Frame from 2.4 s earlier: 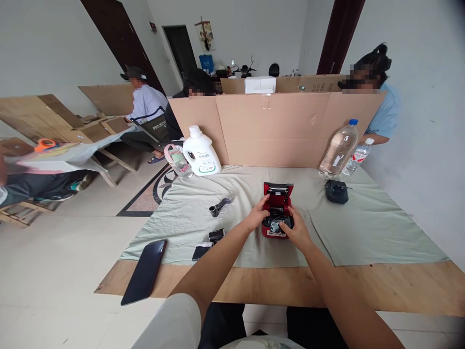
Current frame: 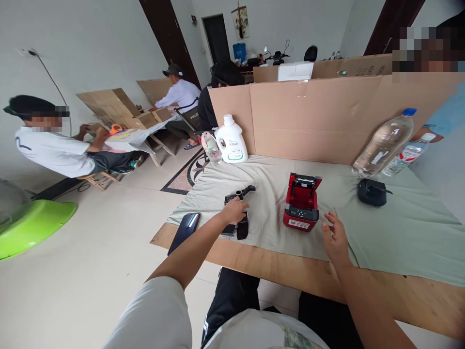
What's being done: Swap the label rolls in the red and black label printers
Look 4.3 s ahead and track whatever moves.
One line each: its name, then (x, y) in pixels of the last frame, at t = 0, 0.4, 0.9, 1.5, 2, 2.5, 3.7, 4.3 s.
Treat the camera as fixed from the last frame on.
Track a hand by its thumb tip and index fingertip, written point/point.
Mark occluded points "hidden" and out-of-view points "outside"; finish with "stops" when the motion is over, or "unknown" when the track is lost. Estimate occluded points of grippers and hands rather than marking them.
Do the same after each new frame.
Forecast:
black label roll with short tail: (243, 227) (259, 218) (309, 212) (312, 201) (311, 202) (310, 202) (304, 207) hidden
left hand: (243, 213)/(248, 209) (254, 213)/(259, 207) (303, 206)/(306, 198) (302, 202)/(306, 196) (304, 202)/(309, 198) (303, 205)/(305, 199) (301, 187)/(303, 189) (299, 213)/(301, 203)
right hand: (324, 223)/(324, 214) (326, 227)/(324, 218) (309, 224)/(301, 217) (310, 212)/(305, 210) (311, 212)/(305, 210) (309, 209)/(305, 210) (308, 219)/(303, 217) (303, 222)/(308, 203)

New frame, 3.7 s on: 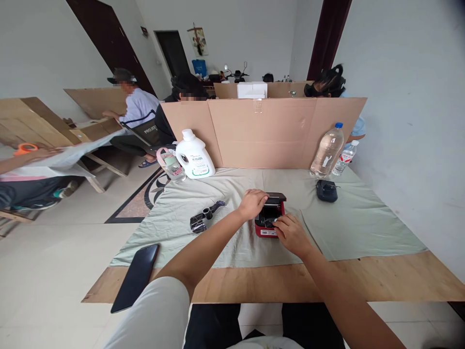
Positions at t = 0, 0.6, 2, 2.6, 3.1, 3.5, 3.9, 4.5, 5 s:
red label printer: (270, 215) (271, 214) (271, 215) (251, 184) (212, 182) stops
black label printer: (326, 191) (326, 191) (326, 191) (326, 191) (326, 191) (326, 191) (324, 185) (327, 190) (281, 207)
left hand: (266, 196)/(269, 198) (268, 223)/(269, 212) (256, 211)/(258, 210) (241, 192)/(239, 183) (205, 181)/(207, 180) (201, 184)/(201, 186) (214, 214)/(210, 209) (264, 269)/(270, 250) (266, 286)/(273, 265)
right hand: (277, 227)/(272, 225) (274, 230)/(275, 211) (284, 214)/(283, 211) (256, 194)/(262, 178) (214, 183)/(217, 178) (227, 193)/(232, 185) (315, 184)/(330, 177) (319, 193)/(342, 189) (277, 216)/(293, 202)

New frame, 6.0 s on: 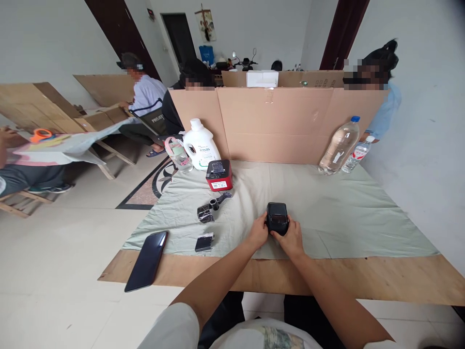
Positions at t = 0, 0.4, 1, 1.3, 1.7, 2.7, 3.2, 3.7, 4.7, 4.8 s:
left hand: (264, 225)/(268, 212) (264, 220)/(268, 210) (266, 212)/(267, 213) (267, 216)/(268, 214) (269, 213)/(269, 213) (269, 215)/(269, 215) (268, 216)/(268, 215) (265, 212)/(268, 207) (271, 212)/(274, 202) (265, 210)/(265, 208)
right hand: (273, 230)/(287, 214) (273, 229)/(281, 212) (278, 218)/(282, 206) (278, 219)/(284, 204) (278, 219)/(284, 204) (278, 218)/(288, 204) (279, 213)/(286, 204) (280, 214)/(284, 202) stops

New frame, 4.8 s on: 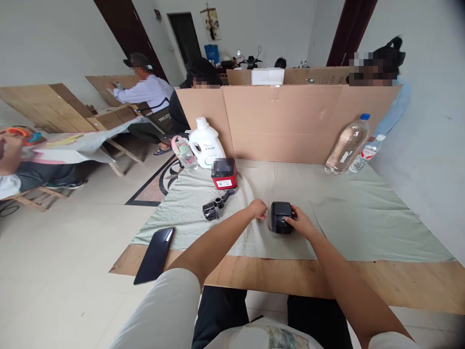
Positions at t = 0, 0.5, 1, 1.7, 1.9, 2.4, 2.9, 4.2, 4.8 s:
black label roll with white core and long tail: hidden hidden hidden (280, 208) (278, 207) (275, 209) (275, 211) (192, 216) (190, 224)
right hand: (286, 217)/(288, 204) (286, 215)/(286, 204) (286, 214)/(287, 206) (287, 197)/(284, 197) (284, 205)/(281, 203) (281, 212)/(281, 209) (284, 214)/(283, 212) (264, 247)/(263, 242) (266, 244)/(264, 242)

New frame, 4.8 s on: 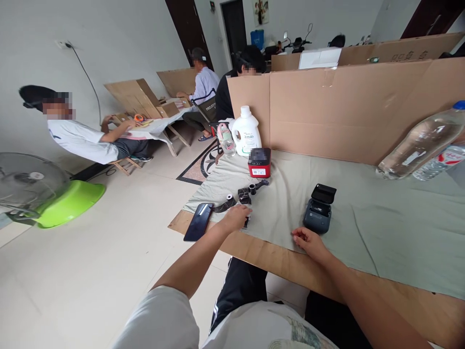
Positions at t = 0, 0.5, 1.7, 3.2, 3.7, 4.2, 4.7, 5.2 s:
black label printer: (318, 210) (318, 210) (318, 210) (318, 210) (320, 214) (319, 215) (317, 214) (346, 197)
black label roll with white edge: (246, 220) (281, 222) (321, 212) (320, 210) hidden hidden hidden hidden
left hand: (244, 216)/(251, 213) (280, 222)/(281, 214) (319, 204)/(328, 202) (309, 193)/(317, 193) (324, 201)/(326, 206) (314, 234)/(322, 210) (311, 235)/(307, 207) (304, 246)/(306, 229)
right hand: (294, 237)/(292, 234) (291, 236)/(291, 222) (318, 219)/(321, 224) (320, 231)/(320, 216) (319, 231)/(320, 216) (318, 231)/(323, 209) (311, 225)/(324, 207) (335, 205)/(358, 191)

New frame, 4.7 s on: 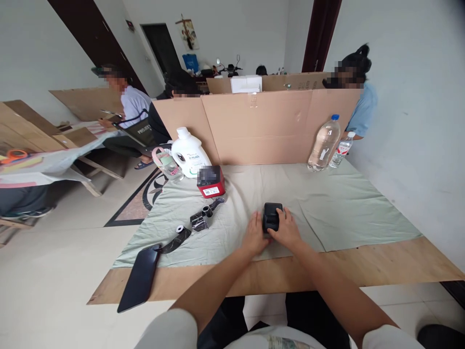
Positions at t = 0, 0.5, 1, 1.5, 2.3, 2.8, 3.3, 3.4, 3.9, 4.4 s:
red label printer: (211, 181) (211, 181) (211, 181) (213, 179) (245, 185) (272, 207) stops
black label printer: (272, 218) (290, 195) (319, 182) stops
left hand: (271, 240)/(263, 214) (268, 252)/(267, 234) (270, 259)/(274, 240) (223, 182)/(197, 176) (253, 194)/(232, 180) (278, 226)/(258, 207) (253, 208)/(256, 207) (255, 205)/(258, 205) (258, 212)/(259, 203) (257, 214)/(254, 200)
right hand: (269, 229)/(277, 209) (284, 205)/(297, 188) (314, 188)/(330, 177) (300, 194)/(311, 182) (279, 213)/(278, 202) (278, 218)/(282, 202) (279, 216)/(282, 202) (279, 216)/(283, 202) (276, 219)/(276, 211) (270, 224)/(272, 215)

